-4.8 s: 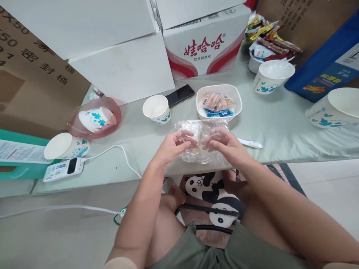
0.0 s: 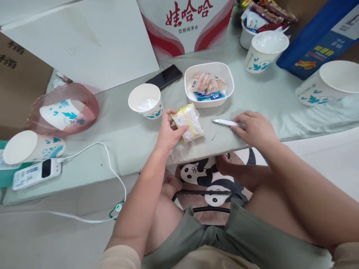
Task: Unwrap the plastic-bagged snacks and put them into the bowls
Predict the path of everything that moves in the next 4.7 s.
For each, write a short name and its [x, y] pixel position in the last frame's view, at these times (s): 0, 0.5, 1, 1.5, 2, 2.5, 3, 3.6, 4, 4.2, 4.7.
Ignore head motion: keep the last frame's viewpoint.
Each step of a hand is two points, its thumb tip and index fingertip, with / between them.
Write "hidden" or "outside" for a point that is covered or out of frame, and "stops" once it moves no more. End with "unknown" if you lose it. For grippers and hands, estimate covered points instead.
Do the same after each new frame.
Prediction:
clear plastic wrap: [189, 123] [191, 122] [190, 130] [193, 133] [208, 132] [195, 133] [193, 133] [172, 136] [163, 135] [162, 129] [158, 131]
yellow Nabati wafer packs: [188, 123] [190, 122] [190, 131] [192, 133] [196, 131] [194, 132] [194, 132] [184, 137] [187, 139] [187, 140] [187, 146]
white utility knife: [231, 123] [200, 127] [230, 123] [240, 124] stops
left hand: [188, 126]/[175, 116] [193, 123]/[176, 118] [178, 122]/[168, 128] [187, 131]/[186, 126] [193, 137]/[190, 129] [155, 135]/[153, 134] [164, 127]/[163, 129] [158, 119]/[157, 122] [145, 112]/[141, 119] [133, 108]/[131, 117] [118, 119]/[115, 123]
right hand: [233, 126]/[233, 124] [201, 130]/[201, 135] [234, 124]/[233, 123] [208, 137]/[199, 137] [223, 134]/[218, 138] [233, 126]/[225, 129] [218, 120]/[215, 122] [193, 136]/[185, 130] [196, 142]/[185, 130] [197, 139]/[188, 134] [191, 157]/[185, 135]

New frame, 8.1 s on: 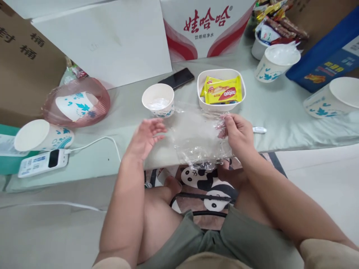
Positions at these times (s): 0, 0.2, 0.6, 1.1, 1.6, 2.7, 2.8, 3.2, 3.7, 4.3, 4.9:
clear plastic wrap: [197, 138] [197, 139] [199, 137] [198, 137] [194, 137] [190, 143] [189, 146] [189, 160] [198, 151] [199, 147] [194, 148]
left hand: [160, 121]/[163, 123] [183, 132]/[180, 130] [168, 127]/[169, 123] [168, 115]/[168, 125] [168, 126]/[168, 124] [165, 136]/[167, 118] [162, 138]/[168, 119] [183, 146]/[187, 124] [191, 142]/[188, 136] [185, 127]/[180, 126] [188, 128]/[184, 128]
right hand: [223, 114]/[217, 120] [223, 116]/[214, 122] [245, 107]/[237, 108] [240, 109]/[236, 113] [219, 120]/[216, 118] [229, 150]/[223, 152] [231, 147]/[229, 148] [189, 145]/[192, 150] [203, 136]/[205, 139] [205, 131]/[208, 136] [198, 134]/[203, 140]

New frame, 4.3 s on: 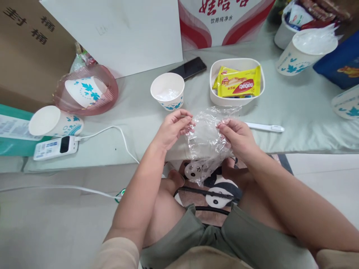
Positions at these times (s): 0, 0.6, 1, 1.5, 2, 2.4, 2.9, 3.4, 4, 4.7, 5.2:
clear plastic wrap: [208, 142] [203, 142] [201, 142] [203, 145] [203, 140] [200, 139] [204, 125] [201, 129] [203, 139] [208, 121] [202, 127]
left hand: [195, 120]/[189, 119] [198, 121]/[194, 121] [188, 112]/[185, 116] [204, 121]/[196, 124] [193, 117]/[185, 120] [196, 116]/[187, 119] [203, 124]/[198, 122] [200, 126]/[198, 115] [187, 128]/[192, 125] [201, 125]/[197, 121] [179, 110]/[182, 115]
right hand: [216, 125]/[218, 131] [208, 128]/[213, 135] [210, 127]/[213, 133] [213, 128]/[216, 134] [220, 123]/[224, 112] [227, 114]/[230, 119] [217, 118]/[222, 120] [215, 127]/[211, 117] [224, 123]/[225, 120] [217, 125]/[220, 123] [222, 127]/[215, 130]

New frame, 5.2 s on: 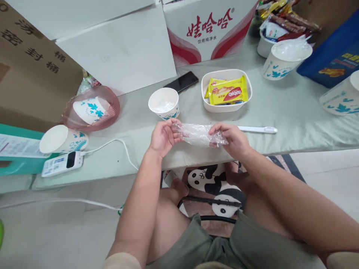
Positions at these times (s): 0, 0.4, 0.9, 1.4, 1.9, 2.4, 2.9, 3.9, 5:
clear plastic wrap: [197, 134] [191, 133] [203, 131] [199, 131] [180, 120] [156, 110] [175, 108] [225, 97] [221, 96]
yellow Nabati wafer packs: [228, 91] [228, 91] [228, 91] [228, 91] [228, 91] [228, 91] [228, 91] [290, 79] [279, 53]
small paper bowl with blue leaf print: [164, 104] [164, 104] [164, 104] [164, 104] [164, 104] [164, 104] [174, 107] [224, 97] [221, 94]
white square plastic bowl: [227, 92] [227, 92] [227, 92] [227, 92] [227, 92] [227, 92] [223, 92] [286, 81] [277, 59]
left hand: [175, 120]/[178, 125] [176, 132]/[172, 118] [207, 136]/[206, 127] [202, 137]/[202, 122] [166, 122]/[161, 117] [156, 128]/[150, 111] [175, 118]/[170, 120] [222, 110]/[215, 112] [216, 110]/[215, 109]
right hand: [216, 133]/[210, 136] [198, 137]/[201, 129] [201, 137]/[199, 136] [194, 137]/[205, 125] [175, 123]/[180, 117] [153, 104]/[159, 111] [224, 109]/[225, 107] [285, 98]/[287, 100] [272, 73]/[281, 69]

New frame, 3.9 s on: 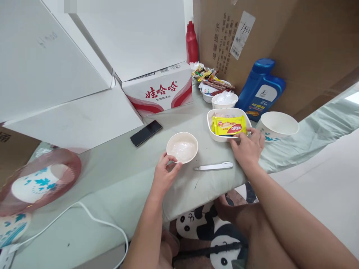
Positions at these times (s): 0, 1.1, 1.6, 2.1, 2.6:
clear plastic wrap: [182, 150] [181, 147] [182, 149] [166, 149] hidden
yellow Nabati wafer packs: [229, 126] [218, 105] [221, 115] stops
small paper bowl with blue leaf print: [182, 149] [181, 145] [182, 148] [169, 147] [171, 139]
white square plastic bowl: [228, 126] [219, 108] [221, 115] stops
left hand: [182, 163]/[177, 164] [179, 161]/[178, 159] [175, 162]/[173, 154] [151, 180]/[144, 163] [95, 193]/[92, 181]
right hand: [232, 139]/[234, 139] [219, 118]/[225, 114] [214, 146]/[215, 137] [167, 160]/[172, 148] [158, 158]/[149, 136]

